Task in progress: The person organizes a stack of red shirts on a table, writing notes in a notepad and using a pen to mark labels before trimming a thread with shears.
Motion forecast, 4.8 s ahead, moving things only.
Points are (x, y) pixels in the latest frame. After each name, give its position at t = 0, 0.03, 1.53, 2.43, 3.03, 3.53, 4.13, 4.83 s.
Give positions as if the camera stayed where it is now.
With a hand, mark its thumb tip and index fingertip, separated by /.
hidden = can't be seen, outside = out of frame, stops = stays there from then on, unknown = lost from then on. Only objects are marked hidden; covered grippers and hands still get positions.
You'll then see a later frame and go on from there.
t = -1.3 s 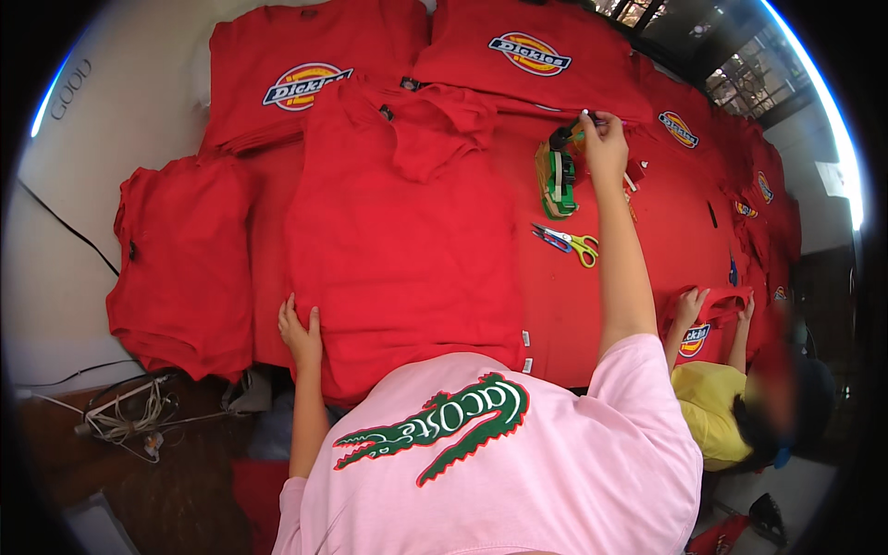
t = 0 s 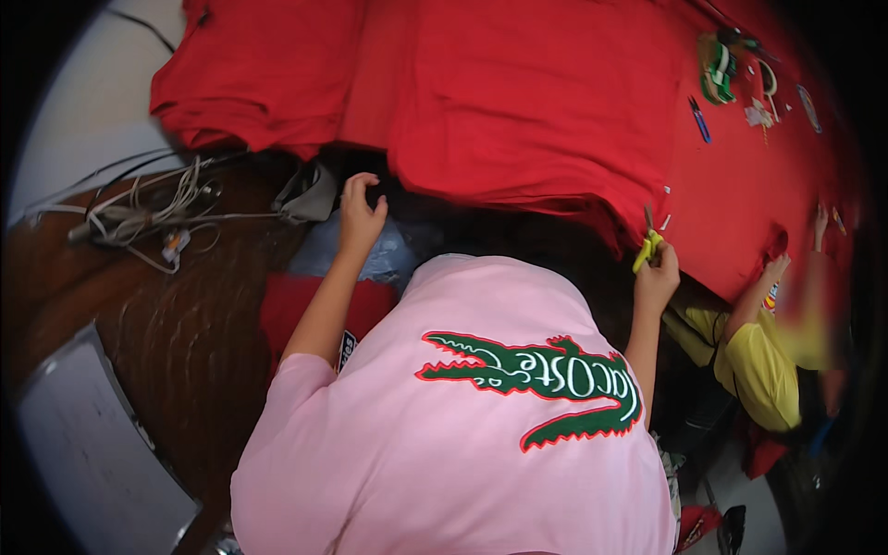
yellow-handled scissors: (649, 241) (651, 242) (656, 208) (610, 207) (609, 205) (609, 200) (603, 195) (617, 202)
red shirt: (541, 90) (541, 90) (530, 70) (536, 59) (534, 56) stops
left hand: (385, 202)/(376, 188) (386, 200)/(378, 187) (511, 160)/(503, 153) (572, 181)/(556, 131) (575, 187)/(551, 122) (576, 181)/(551, 117) (573, 179)/(549, 120) (569, 168)/(543, 123)
right hand: (637, 251)/(651, 245) (642, 252)/(655, 248) (646, 231)/(644, 221) (612, 241)/(626, 217) (604, 243)/(620, 224) (608, 234)/(618, 221) (603, 231)/(618, 218) (609, 217)/(614, 206)

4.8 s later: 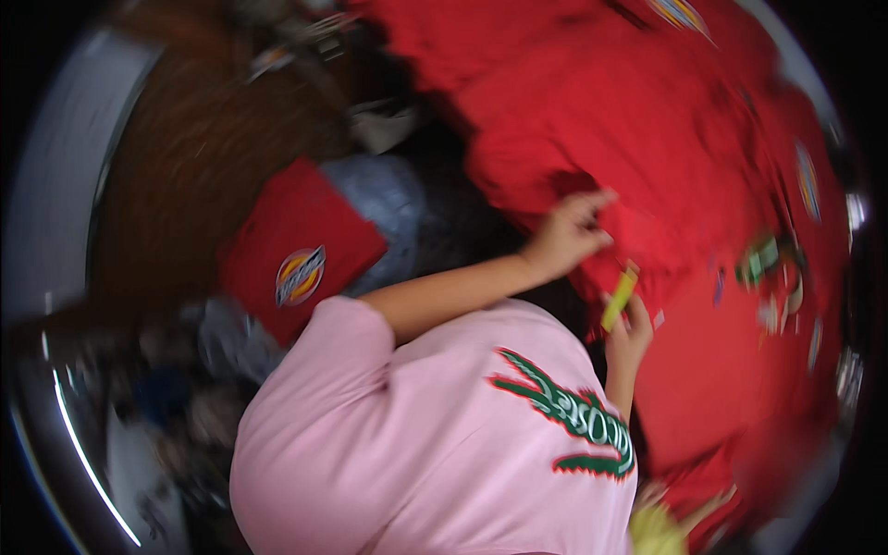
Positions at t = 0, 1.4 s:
yellow-handled scissors: (623, 289) (660, 323)
red shirt: (631, 160) (619, 189)
left hand: (604, 240)/(610, 194) (465, 131)/(476, 130)
right hand: (607, 302)/(615, 299) (636, 334)/(645, 329)

